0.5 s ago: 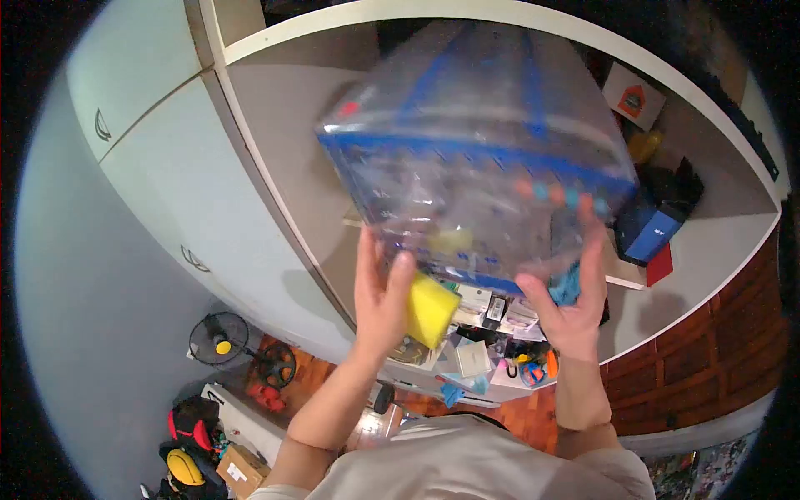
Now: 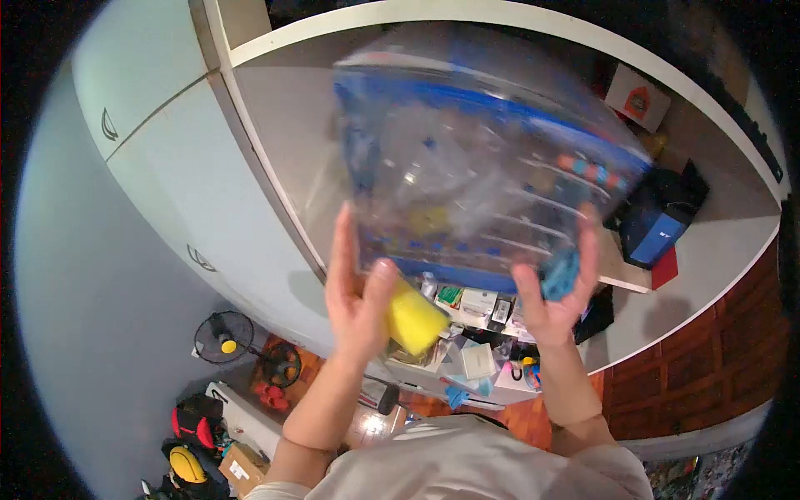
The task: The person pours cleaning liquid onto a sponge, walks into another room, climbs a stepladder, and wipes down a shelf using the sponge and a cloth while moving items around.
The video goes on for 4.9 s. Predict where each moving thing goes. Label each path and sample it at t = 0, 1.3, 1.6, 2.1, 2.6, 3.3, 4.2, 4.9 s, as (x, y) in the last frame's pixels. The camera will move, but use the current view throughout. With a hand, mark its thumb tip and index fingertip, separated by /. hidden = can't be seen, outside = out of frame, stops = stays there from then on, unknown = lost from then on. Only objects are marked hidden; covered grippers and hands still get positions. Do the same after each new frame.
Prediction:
clear plastic box with blue trim: (481, 169) (385, 108) stops
yellow sponge: (414, 316) (493, 249) (495, 210) (532, 202) (545, 194) (543, 212) (477, 222) (537, 186)
blue cloth: (560, 275) (483, 195) (413, 201) (412, 208) stops
left hand: (387, 257)/(346, 206) (488, 194)/(467, 173) (404, 217)/(392, 188) (406, 223)/(406, 198) stops
right hand: (514, 266)/(581, 225) (496, 178)/(495, 165) (474, 223)/(480, 202) (537, 206)/(535, 206) (539, 201)/(535, 191) (539, 226)/(538, 217) (472, 232)/(467, 219) (530, 196)/(530, 196)

